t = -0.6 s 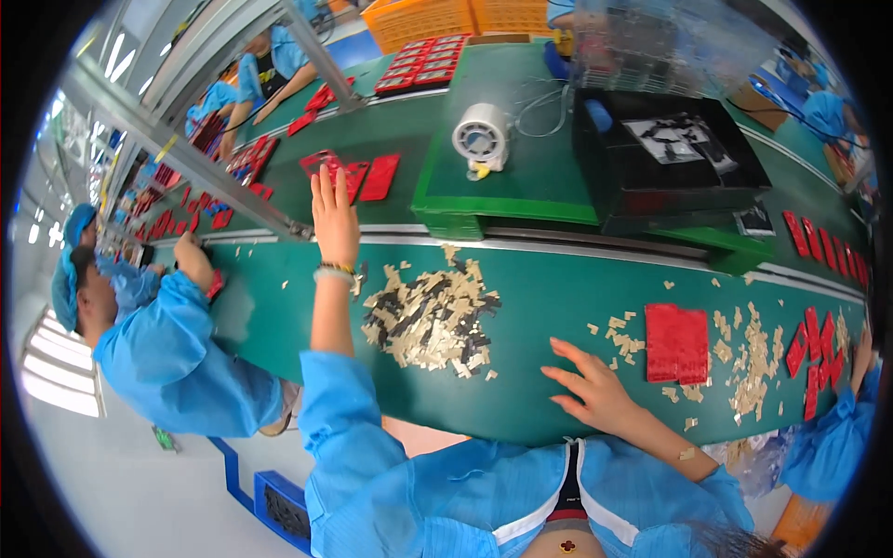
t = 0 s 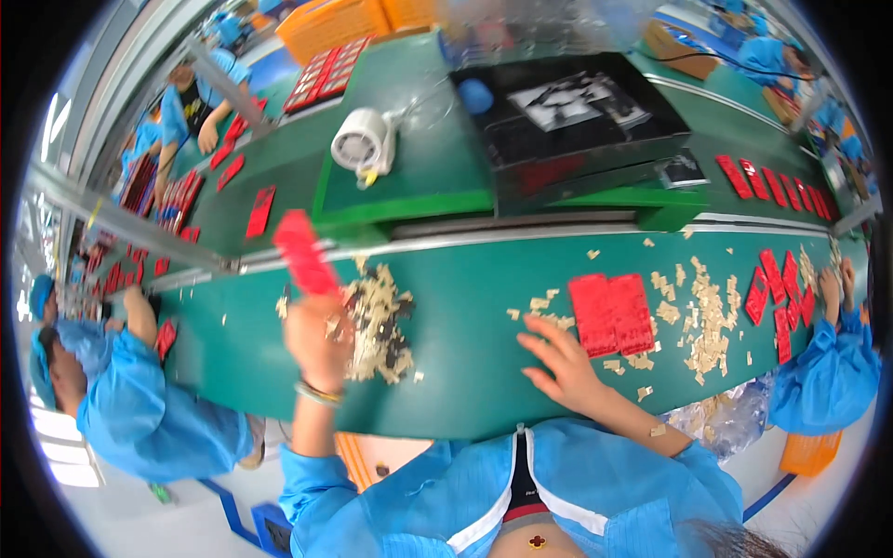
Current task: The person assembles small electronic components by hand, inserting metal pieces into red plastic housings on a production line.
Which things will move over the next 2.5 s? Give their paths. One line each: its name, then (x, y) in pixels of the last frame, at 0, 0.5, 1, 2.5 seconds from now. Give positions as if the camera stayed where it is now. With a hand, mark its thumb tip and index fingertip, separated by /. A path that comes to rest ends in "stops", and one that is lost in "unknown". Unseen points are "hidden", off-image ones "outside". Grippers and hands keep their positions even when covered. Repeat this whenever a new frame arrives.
red plastic phone housing: (307, 257) (537, 415) (542, 409) (502, 374)
left hand: (346, 311)/(344, 303) (383, 340)/(357, 318) (364, 334)/(358, 335) (484, 356)/(488, 351)
right hand: (527, 373)/(519, 342) (569, 160)/(551, 95) (551, 415)/(533, 387) (499, 348)/(497, 332)

